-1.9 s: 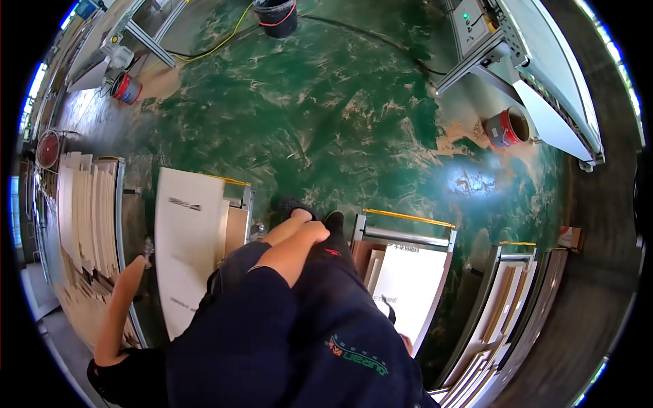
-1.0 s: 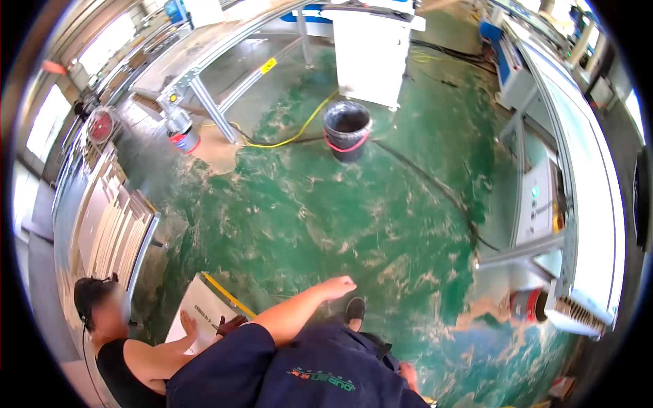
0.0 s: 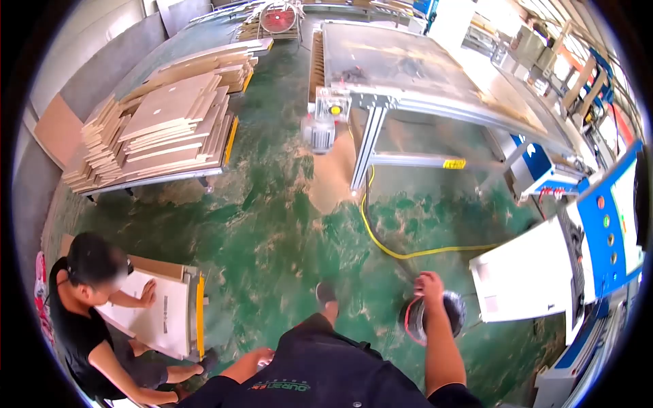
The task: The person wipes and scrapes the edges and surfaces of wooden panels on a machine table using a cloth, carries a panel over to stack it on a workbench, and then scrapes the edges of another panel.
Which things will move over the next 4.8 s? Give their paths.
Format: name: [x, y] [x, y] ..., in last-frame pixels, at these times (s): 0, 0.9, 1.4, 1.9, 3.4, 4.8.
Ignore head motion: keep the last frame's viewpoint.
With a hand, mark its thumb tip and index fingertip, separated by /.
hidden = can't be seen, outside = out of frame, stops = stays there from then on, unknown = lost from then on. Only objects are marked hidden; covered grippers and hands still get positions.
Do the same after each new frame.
dark grey work glove used as a cloth: [352, 75] [339, 71] [272, 53] [254, 52] [301, 7] [354, 3]
left hand: [273, 353]/[273, 356] [239, 248]/[238, 252] [211, 135]/[212, 138] [250, 64]/[253, 66] [288, 25]/[288, 27] [352, 8]/[354, 11]
right hand: [420, 278]/[417, 274] [343, 74]/[349, 70] [280, 60]/[281, 57] [256, 54]/[257, 53] [299, 11]/[298, 12] [355, 6]/[356, 7]

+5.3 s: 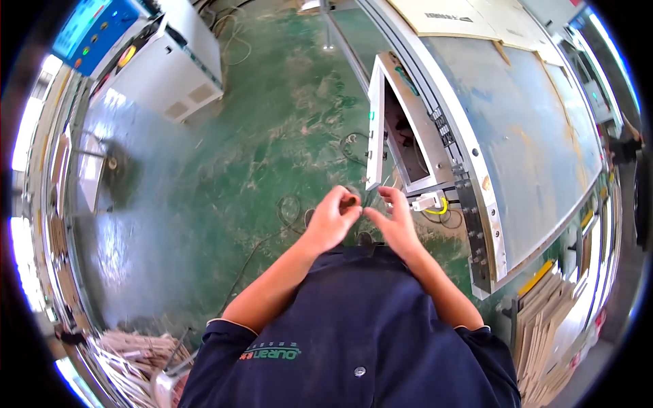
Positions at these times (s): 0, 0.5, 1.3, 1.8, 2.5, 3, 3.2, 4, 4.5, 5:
dark grey work glove used as a cloth: [350, 202] [410, 268] [473, 301] [409, 302] [421, 271] [470, 236] [484, 193] [502, 141] [508, 119] [511, 120]
white printed wooden panel with sticker: [445, 14] [445, 14] [445, 14] [445, 14] [445, 14] [445, 14] [445, 14] [462, 11] [464, 17] [470, 23]
left hand: [359, 212]/[354, 206] [310, 194]/[318, 192] [298, 190]/[298, 192] [356, 221]/[354, 220] [432, 263]/[435, 264] [462, 172]/[464, 186] [430, 76]/[434, 86] outside outside outside
right hand: [371, 210]/[381, 188] [415, 266]/[415, 268] [448, 328]/[453, 328] [408, 300]/[407, 302] [403, 291]/[445, 269] [479, 247]/[478, 234] [499, 194]/[498, 191] [513, 141]/[513, 148] [518, 120]/[515, 122] [518, 123]/[516, 125]

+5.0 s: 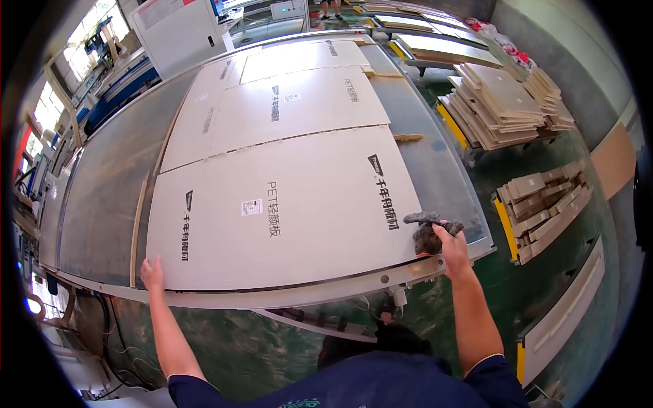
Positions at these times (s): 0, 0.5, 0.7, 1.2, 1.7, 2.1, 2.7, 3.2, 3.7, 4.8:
dark grey work glove used as a cloth: [430, 232] [429, 230] [427, 230] [425, 222] [471, 245] [495, 263] [471, 164] [446, 164] [422, 165] [443, 154]
white printed wooden panel with sticker: [274, 205] [280, 205] [281, 205] [274, 205] [298, 225] [340, 251] [349, 252] [346, 255] stops
left hand: [157, 257]/[147, 258] [156, 258]/[146, 258] [153, 256]/[144, 256] [149, 252]/[145, 257] [160, 273]/[156, 281] [184, 306]/[179, 312] [261, 285]/[228, 259] [260, 289]/[231, 258] stops
right hand: [436, 226]/[432, 224] [436, 224]/[433, 223] [433, 225]/[431, 225] [433, 215]/[430, 217] [480, 234]/[476, 235] [504, 254]/[500, 254] [476, 159]/[477, 158] [452, 169]/[450, 153] [433, 169]/[428, 157] [453, 153]/[447, 150]

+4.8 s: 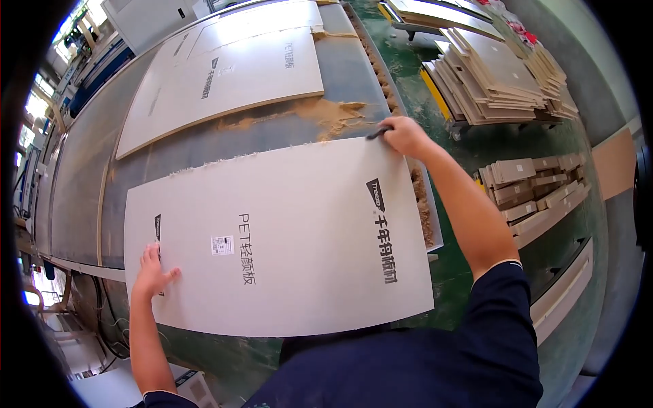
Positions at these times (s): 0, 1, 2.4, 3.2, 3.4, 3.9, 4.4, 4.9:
dark grey work glove used as a cloth: [377, 133] [365, 124] [380, 131] [401, 139] [404, 153] [402, 153] [431, 282] [408, 312]
right hand: [390, 131]/[385, 127] [376, 134]/[376, 132] [386, 134]/[387, 135] [401, 132]/[403, 131] [402, 148]/[402, 145] [402, 154]/[402, 151] [434, 292]/[433, 290] [403, 315]/[405, 313]

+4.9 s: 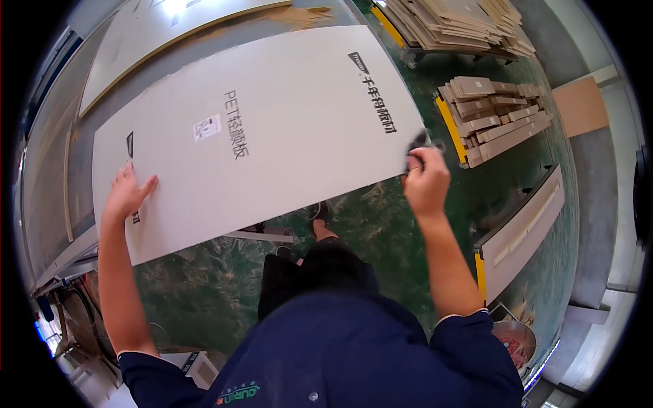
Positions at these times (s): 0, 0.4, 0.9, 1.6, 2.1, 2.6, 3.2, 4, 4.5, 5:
dark grey work glove used as a cloth: [418, 151] [364, 162] [330, 173] [236, 213] [249, 215] [221, 228] [122, 273] [94, 225] [93, 135] [137, 87]
white printed wooden panel with sticker: [240, 124] [240, 119] [233, 122] [248, 120] [248, 121] [244, 124] [202, 144] [193, 136] [193, 136] [196, 126]
left hand: [153, 180]/[127, 164] [157, 179]/[126, 165] [157, 179]/[126, 164] [147, 198]/[125, 172] [102, 228]/[99, 208] [100, 231]/[97, 212] [81, 240]/[85, 228] [98, 282]/[100, 276] [98, 246]/[90, 228] [121, 221]/[102, 191]
right hand: [414, 156]/[416, 153] [368, 181]/[365, 177] [336, 200]/[332, 192] [239, 236]/[231, 224] [246, 228]/[243, 221] [219, 246]/[216, 237] [129, 275]/[124, 269] [100, 235]/[96, 231] [96, 153]/[97, 139] [139, 101]/[143, 87]

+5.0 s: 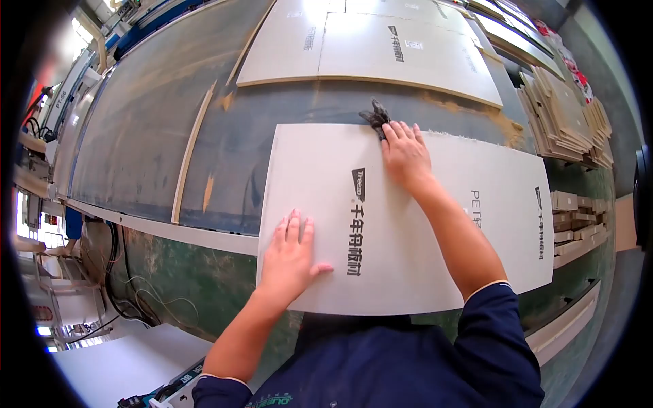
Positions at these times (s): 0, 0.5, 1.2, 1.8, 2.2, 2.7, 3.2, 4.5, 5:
dark grey work glove used as a cloth: [379, 118] [380, 117] [375, 115] [415, 120] [487, 131] [496, 137] [564, 160] [377, 121] [209, 231]
white printed wooden panel with sticker: [454, 214] [455, 217] [460, 212] [459, 216] [465, 217] [465, 218] [467, 221] [439, 213] [425, 212]
left hand: [329, 266]/[309, 220] [330, 267]/[311, 221] [329, 269]/[315, 222] [331, 267]/[312, 220] [330, 269]/[314, 219] [321, 271]/[323, 220] [320, 270]/[319, 221] [329, 264]/[304, 221] [330, 268]/[302, 231]
right hand: [381, 138]/[384, 123] [399, 138]/[396, 134] [387, 137]/[387, 134] [425, 140]/[424, 137] [495, 151]/[493, 149] [504, 156]/[502, 154] [570, 165]/[567, 159] [380, 126]/[376, 123] [221, 214]/[212, 215]

